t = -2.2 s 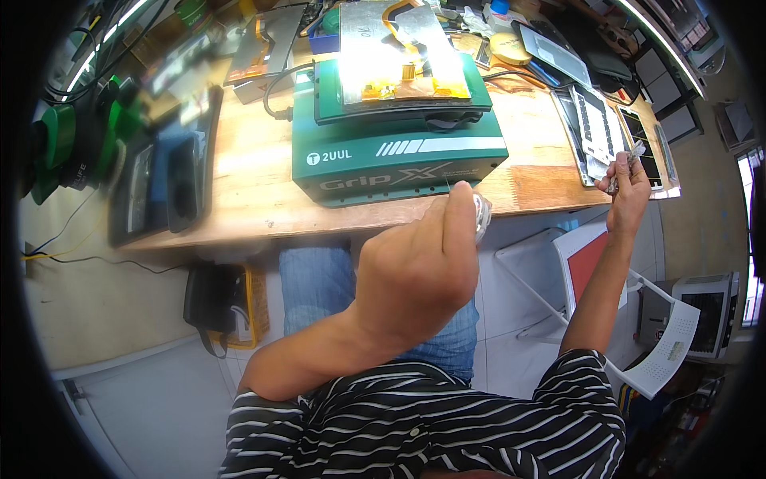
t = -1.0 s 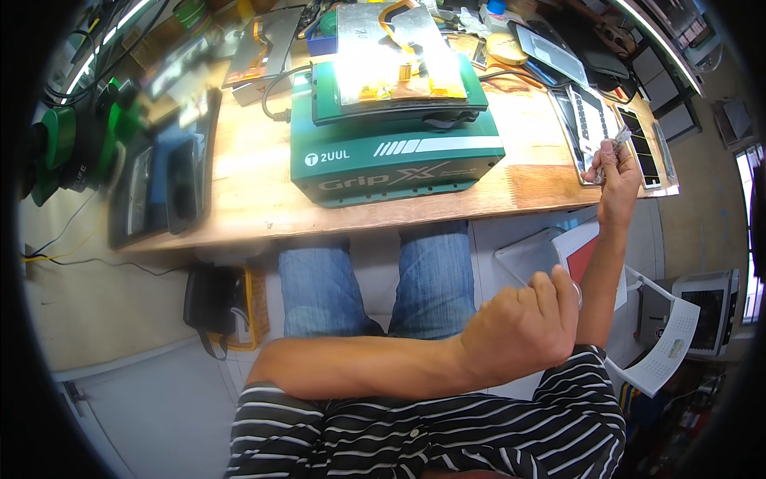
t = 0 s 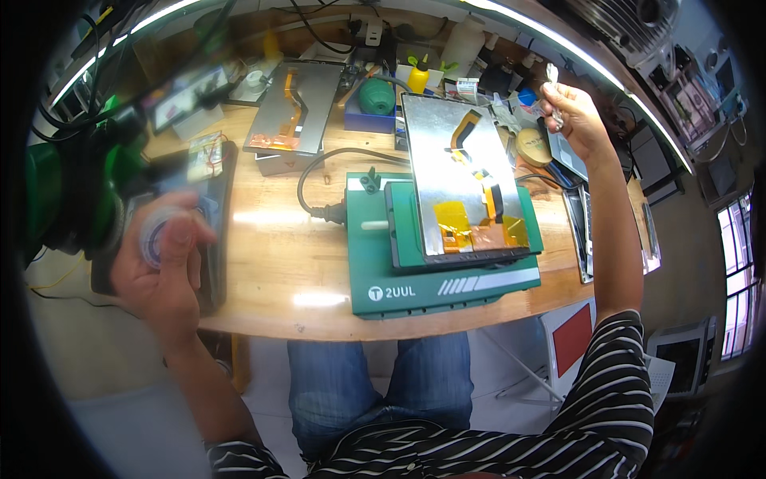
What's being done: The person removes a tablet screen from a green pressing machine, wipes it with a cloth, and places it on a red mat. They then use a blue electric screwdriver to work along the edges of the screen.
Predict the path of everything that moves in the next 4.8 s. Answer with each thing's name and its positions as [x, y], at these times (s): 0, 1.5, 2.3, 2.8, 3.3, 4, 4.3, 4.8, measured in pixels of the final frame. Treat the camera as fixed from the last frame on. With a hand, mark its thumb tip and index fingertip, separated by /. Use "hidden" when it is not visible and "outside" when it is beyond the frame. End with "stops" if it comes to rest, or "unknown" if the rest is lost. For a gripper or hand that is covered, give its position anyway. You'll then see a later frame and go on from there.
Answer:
small round spool of cutting wire: [164, 236] [261, 251] [225, 186] [346, 305] [459, 374] [285, 421] [487, 431] [613, 361]
small twisted white cloth wad: [554, 91] [593, 171] [592, 194] [606, 221] [614, 296] [332, 430] [494, 448] [674, 240]
left hand: [180, 216]/[186, 198] [290, 237]/[290, 230] [255, 170]/[256, 165] [375, 297]/[363, 277] [484, 394]/[476, 363] [318, 408]/[299, 387] [514, 420]/[511, 391] [618, 375]/[623, 348]
right hand: [545, 85]/[544, 95] [584, 168]/[581, 179] [584, 190]/[581, 202] [600, 213]/[595, 221] [599, 312]/[598, 292] [336, 445]/[324, 383] [573, 374]/[574, 335] [604, 367]/[607, 341]

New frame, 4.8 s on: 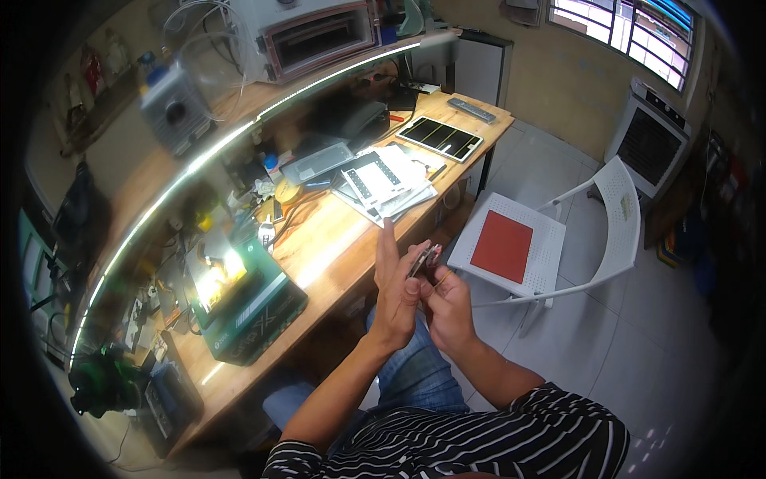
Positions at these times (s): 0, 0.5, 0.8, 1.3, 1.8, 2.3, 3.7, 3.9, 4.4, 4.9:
small round spool of cutting wire: [423, 263] [406, 18] hidden hidden hidden hidden hidden hidden hidden hidden
small twisted white cloth wad: [368, 135] [415, 36] hidden hidden hidden hidden hidden hidden hidden hidden
silver-backed tablet LCD with orange flex cable: [213, 268] [213, 268] [213, 268] [213, 268] [213, 268] [232, 259] [325, 195] [361, 212] [346, 239] [330, 255]
clear tablet glass with black bezel: hidden hidden hidden hidden hidden [244, 256] [235, 262] stops
left hand: [416, 275]/[425, 245] [381, 274]/[354, 248] [393, 283]/[368, 256] [402, 276]/[378, 251] [169, 275]/[173, 270] [194, 257]/[198, 256] [191, 252]/[193, 252] [189, 253]/[192, 254] [190, 257]/[194, 263] [193, 257]/[196, 263]
right hand: [418, 276]/[409, 254] [408, 24]/[408, 27] [378, 12]/[381, 11] [420, 12]/[422, 16] [251, 210]/[260, 215] [225, 218]/[232, 217] [360, 159]/[353, 163] [409, 199]/[402, 197] [383, 253]/[384, 245] [363, 272]/[366, 278]

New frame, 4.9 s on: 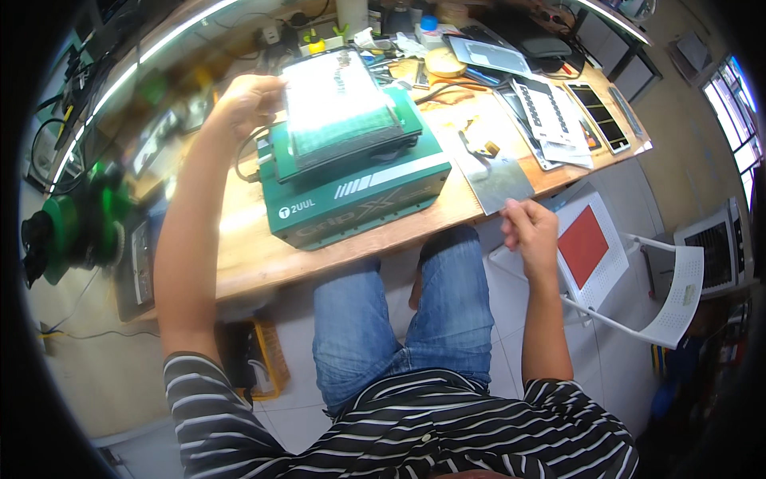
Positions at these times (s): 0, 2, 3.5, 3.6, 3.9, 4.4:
clear tablet glass with black bezel: [339, 108] [327, 90] [559, 232] [560, 229] [567, 211] [559, 230]
left hand: [286, 77]/[285, 86] [267, 164]/[263, 148] [533, 233]/[531, 212] [533, 230]/[530, 208] [539, 214]/[534, 193] [501, 170]/[534, 182]
right hand: [506, 201]/[499, 207] [347, 35]/[342, 38] [608, 281]/[573, 254] [606, 286]/[572, 258] [581, 286]/[573, 256] [556, 297]/[572, 270]

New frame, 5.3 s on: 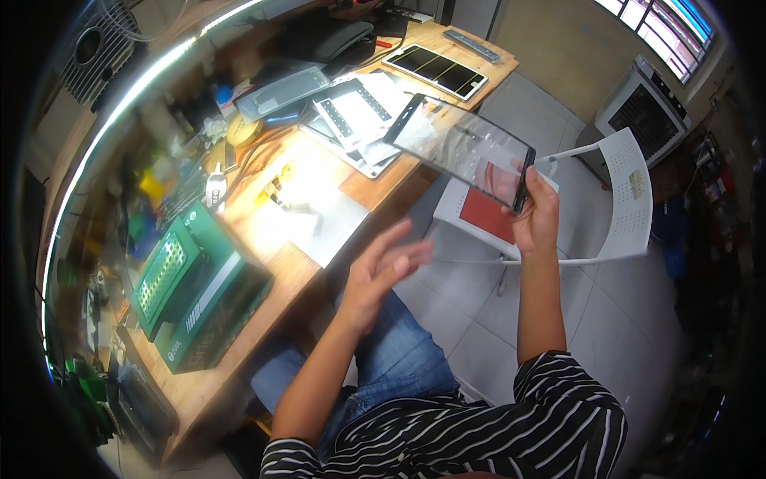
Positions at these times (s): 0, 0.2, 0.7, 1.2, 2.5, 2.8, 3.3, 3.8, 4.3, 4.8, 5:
silver-backed tablet LCD with orange flex cable: [305, 211] [305, 211] [305, 211] [305, 211] [314, 215] [306, 206] [328, 219] [331, 285] [339, 288] [360, 290] [349, 292]
clear tablet glass with black bezel: [462, 150] [483, 91] [456, 66] [454, 56] [432, 78] stops
left hand: [402, 262]/[407, 229] [375, 341]/[380, 314] [361, 367]/[362, 344] [361, 370]/[361, 348] [372, 321]/[361, 292] [345, 251]/[330, 216] [243, 228]/[259, 210] [261, 292]/[285, 267] [270, 303]/[283, 276] [278, 304]/[295, 279] [284, 310]/[302, 282]
right hand: [534, 168]/[516, 163] [533, 108]/[522, 109] [478, 62]/[478, 64] [484, 56]/[484, 55] [365, 223]/[376, 241] [370, 216]/[376, 233] [419, 241]/[394, 233] [438, 263]/[424, 239] [437, 266]/[427, 243] [451, 271]/[438, 256] [462, 257]/[447, 241]

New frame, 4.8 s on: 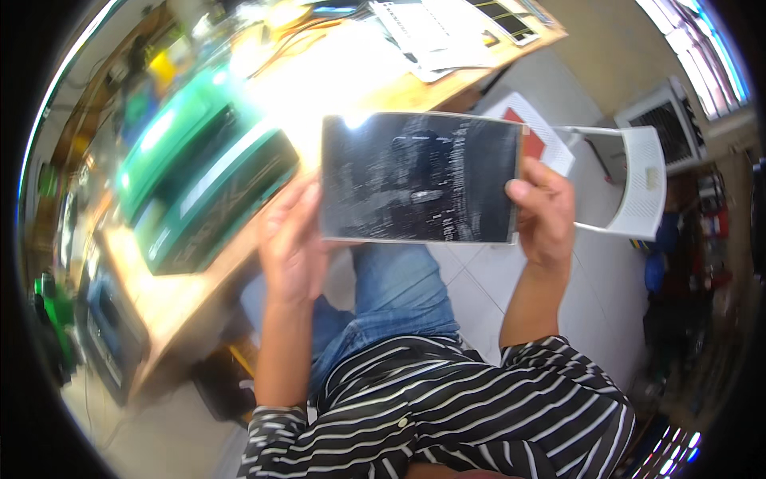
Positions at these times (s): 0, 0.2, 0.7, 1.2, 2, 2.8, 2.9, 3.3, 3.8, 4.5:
silver-backed tablet LCD with orange flex cable: [421, 177] [435, 168] [436, 167] [422, 174] [409, 177] [401, 182] [403, 182] [422, 213] [418, 219] [409, 254]
left hand: [308, 187]/[331, 163] [320, 191]/[346, 162] [314, 186]/[343, 157] [347, 209]/[335, 162] [340, 213]/[328, 166] [351, 245]/[332, 192] [353, 250]/[336, 192] [360, 289]/[350, 215] [308, 273]/[322, 237] [314, 256]/[404, 246]
right hand: [514, 180]/[498, 164] [522, 171]/[504, 155] [524, 171]/[506, 148] [517, 174]/[498, 159] [509, 200]/[492, 165] [499, 189]/[494, 167] [501, 195]/[497, 170] [510, 199]/[499, 177] [500, 194]/[489, 177] [436, 191]/[438, 198]

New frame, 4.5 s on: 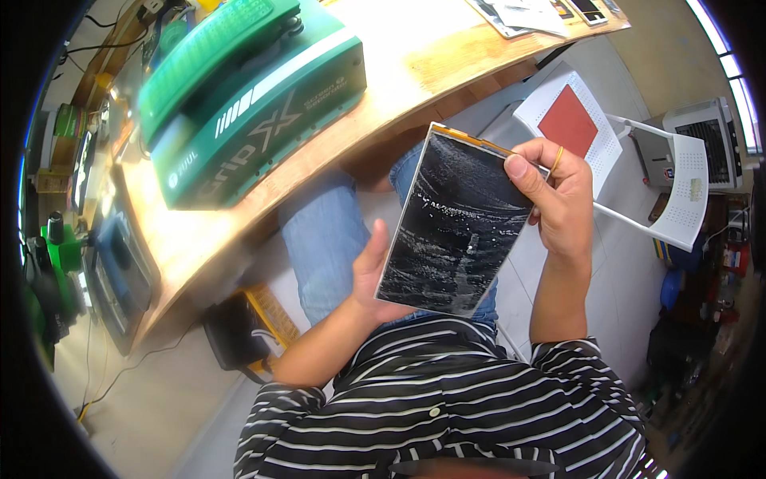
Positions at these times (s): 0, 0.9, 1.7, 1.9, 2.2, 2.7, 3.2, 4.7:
silver-backed tablet LCD with orange flex cable: [458, 222] [454, 206] [448, 216] [445, 213] [450, 210] [453, 209] [452, 212] [457, 224]
left hand: [361, 211]/[462, 212] [380, 178]/[477, 164] [391, 190]/[485, 176] [391, 185]/[483, 169] [398, 182]/[486, 167] [397, 184]/[485, 165] [391, 184]/[479, 159] [417, 208]/[492, 177]
right hand: [512, 158]/[509, 166] [465, 139]/[481, 105] [465, 138]/[471, 129] [462, 130]/[472, 125] [474, 130]/[482, 124] [477, 134]/[481, 121] [477, 136]/[479, 121] [501, 154]/[504, 129]

